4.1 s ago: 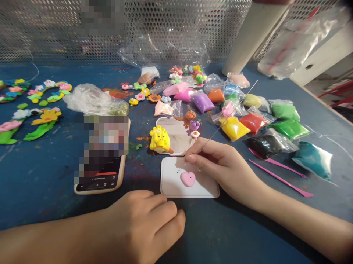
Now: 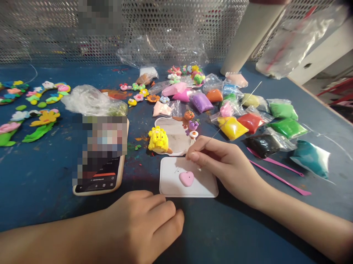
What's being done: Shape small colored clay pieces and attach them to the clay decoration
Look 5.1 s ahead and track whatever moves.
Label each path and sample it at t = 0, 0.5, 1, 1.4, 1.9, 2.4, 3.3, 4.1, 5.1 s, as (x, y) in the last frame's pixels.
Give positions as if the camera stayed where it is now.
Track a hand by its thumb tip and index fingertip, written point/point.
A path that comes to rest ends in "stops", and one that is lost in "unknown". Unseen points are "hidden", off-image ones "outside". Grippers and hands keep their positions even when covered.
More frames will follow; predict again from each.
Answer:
thin metal wire: (223, 125) (233, 125) (233, 125) (240, 122) (290, 199) (262, 183) (256, 180) (254, 180) (261, 191)
left hand: (170, 222)/(182, 221) (173, 225)/(183, 222) (175, 224)/(184, 222) (170, 226)/(180, 224) (176, 226)/(180, 229) (167, 202)/(166, 207) (156, 182)/(170, 183) (153, 180)/(169, 181) (159, 176)/(162, 171)
right hand: (188, 154)/(189, 163) (197, 157)/(200, 167) (197, 159)/(198, 169) (204, 150)/(207, 164) (231, 143)/(216, 144) (231, 143)/(220, 148) (242, 147)/(223, 155) (235, 145)/(227, 156) (237, 145)/(227, 153)

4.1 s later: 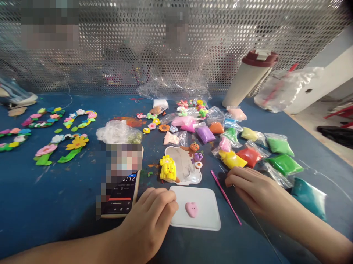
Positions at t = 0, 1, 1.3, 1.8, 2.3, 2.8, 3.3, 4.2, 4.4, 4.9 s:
thin metal wire: (254, 217) (261, 229) (264, 229) stops
small bag of light pink clay: (224, 145) (224, 145) (224, 145) (224, 145) (224, 145) (221, 145) (247, 173) (244, 150) stops
small bag of pale peach clay: (173, 139) (173, 139) (173, 139) (173, 139) (173, 139) (173, 139) (173, 137) (174, 135) (174, 132) (209, 195)
left hand: (166, 210)/(179, 212) (172, 209)/(174, 204) (178, 224)/(179, 219) (186, 231)/(185, 208) (185, 228)/(184, 208) (185, 227)/(185, 209) (207, 189)/(195, 168) (175, 140)/(173, 131) (174, 133)/(170, 136) (219, 191)/(204, 206)
right hand: (236, 182)/(229, 190) (237, 182)/(229, 187) (242, 175)/(235, 173) (224, 143)/(223, 140) (230, 142)/(232, 137) (222, 142)/(223, 136) (243, 153)/(250, 150) (247, 142)/(249, 137) (245, 150)/(241, 150) (234, 193)/(231, 206)

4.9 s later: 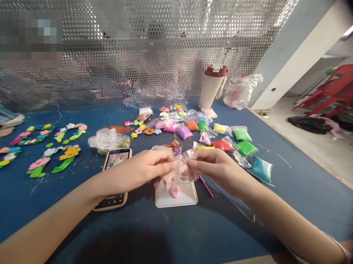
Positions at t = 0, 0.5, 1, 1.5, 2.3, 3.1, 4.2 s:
small bag of pale peach clay: (178, 170) (185, 159) (185, 165) (191, 175) (186, 175) (183, 165) (182, 178)
left hand: (179, 163)/(174, 178) (201, 179)/(184, 177) (185, 167)/(171, 188) (196, 181)/(179, 176) (175, 169)/(170, 179) (184, 174)/(176, 177) (194, 171)/(194, 172)
right hand: (186, 162)/(187, 171) (187, 162)/(192, 169) (191, 167)/(201, 181) (191, 162)/(202, 174) (184, 175)/(185, 177) (203, 160)/(201, 148) (187, 171)/(201, 139)

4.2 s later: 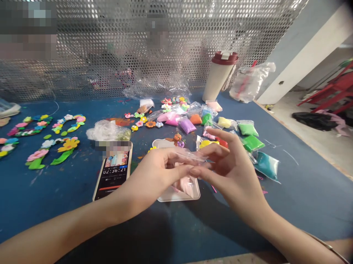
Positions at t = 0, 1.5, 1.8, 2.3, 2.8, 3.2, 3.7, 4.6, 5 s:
small bag of pale peach clay: (186, 175) (185, 178) (186, 183) (163, 129) (158, 124) (158, 127) (157, 129) (150, 132) (150, 132)
tiny piece of pale peach clay: hidden hidden hidden hidden (204, 154) (198, 154) (197, 153) (188, 181) (185, 179)
left hand: (199, 167)/(199, 168) (189, 154)/(189, 167) (192, 160)/(190, 168) (160, 118)/(168, 121) (163, 122)/(163, 117) (152, 127)/(155, 129) (163, 130)/(155, 125) (193, 183)/(193, 187) (186, 179)/(184, 187)
right hand: (193, 168)/(210, 132) (200, 158)/(215, 139) (196, 160)/(209, 131) (217, 147)/(237, 124) (201, 155)/(207, 156) (200, 152)/(200, 161) (196, 153)/(196, 157) (194, 186)/(187, 184) (193, 181)/(191, 179)

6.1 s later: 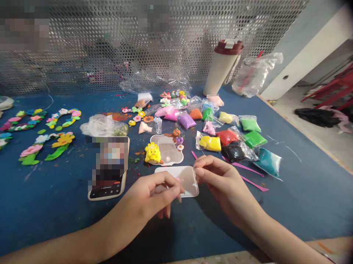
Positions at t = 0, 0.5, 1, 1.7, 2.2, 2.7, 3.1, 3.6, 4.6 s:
tiny piece of pale peach clay: (195, 169) (188, 172) (180, 179) (173, 180) (174, 184) stops
left hand: (182, 188)/(181, 200) (178, 226)/(177, 232) (174, 218)/(175, 225) (172, 220)/(174, 226) (175, 220)/(175, 227) (175, 220)/(175, 227) (175, 220)/(175, 227) (175, 220)/(175, 227) (169, 215)/(174, 217)
right hand: (194, 170)/(196, 172) (186, 172)/(191, 179) (179, 187)/(180, 185) (188, 183)/(173, 181) (188, 189)/(173, 186) (188, 191)/(173, 186) (187, 190)/(172, 186) (185, 194)/(172, 188) (192, 184)/(186, 185)

